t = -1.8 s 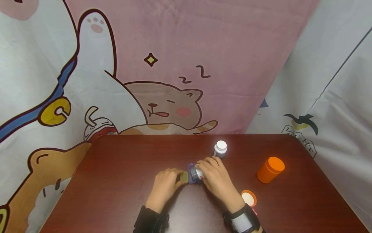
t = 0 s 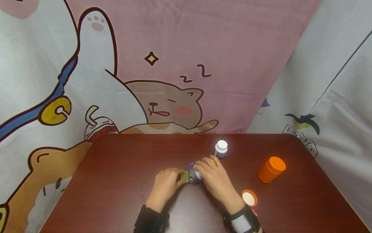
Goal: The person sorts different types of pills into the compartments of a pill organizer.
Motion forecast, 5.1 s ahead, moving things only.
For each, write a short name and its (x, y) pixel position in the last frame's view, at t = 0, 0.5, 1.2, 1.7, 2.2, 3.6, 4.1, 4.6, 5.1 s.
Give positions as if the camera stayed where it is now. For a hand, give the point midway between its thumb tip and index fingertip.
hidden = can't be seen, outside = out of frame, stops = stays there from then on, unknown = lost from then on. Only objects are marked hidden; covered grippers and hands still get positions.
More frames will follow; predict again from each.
clear bottle of yellow pills: (198, 173) (198, 174) (198, 174) (197, 175) (202, 172) (198, 196) (192, 209) (194, 209) (195, 209)
right hand: (197, 173) (197, 174) (197, 173) (197, 172) (201, 173) (196, 194) (189, 210) (190, 210) (192, 208)

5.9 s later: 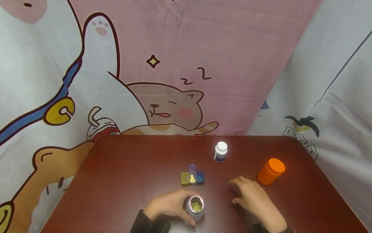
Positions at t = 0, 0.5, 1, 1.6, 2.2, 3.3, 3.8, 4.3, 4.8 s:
gray bottle cap with orange and white interior: (247, 199) (246, 198) (244, 197) (225, 185) (198, 198) (196, 205) stops
right hand: (232, 195) (242, 201) (243, 201) (222, 187) (199, 208) (193, 208) (191, 207) (192, 210) (188, 207)

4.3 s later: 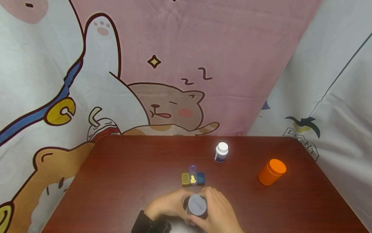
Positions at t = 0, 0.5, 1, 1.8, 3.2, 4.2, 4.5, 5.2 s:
right hand: (193, 210) (189, 208) (200, 204) (190, 209) (202, 204) (190, 209) (190, 208) (198, 210)

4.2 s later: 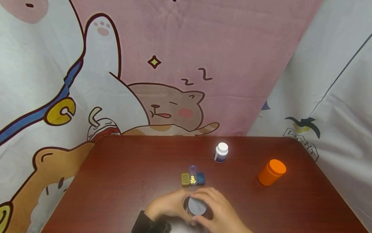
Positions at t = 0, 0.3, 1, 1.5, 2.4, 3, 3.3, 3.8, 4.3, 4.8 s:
right hand: (190, 210) (190, 208) (198, 210) (203, 204) (192, 211) (189, 208) (188, 209) (203, 206) (199, 207) (193, 211)

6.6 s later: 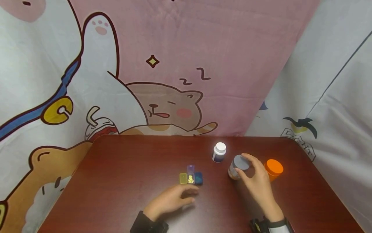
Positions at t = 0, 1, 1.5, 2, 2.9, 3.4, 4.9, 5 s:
gray bottle cap with orange and white interior: (242, 162) (244, 154) stops
left hand: (197, 198) (194, 194) (185, 182) (178, 180) (180, 181) (181, 183) stops
right hand: (240, 165) (244, 155) (245, 155) (235, 156) (189, 173) (191, 182) (190, 189) (190, 190)

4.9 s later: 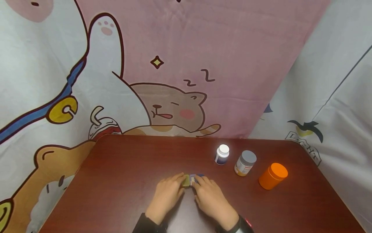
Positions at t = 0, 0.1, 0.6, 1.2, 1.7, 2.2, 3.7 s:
three-color pill organizer: (192, 181) (192, 180) (191, 182) (185, 182) (183, 184) hidden hidden
right hand: (193, 191) (193, 192) (192, 192) (186, 187) stops

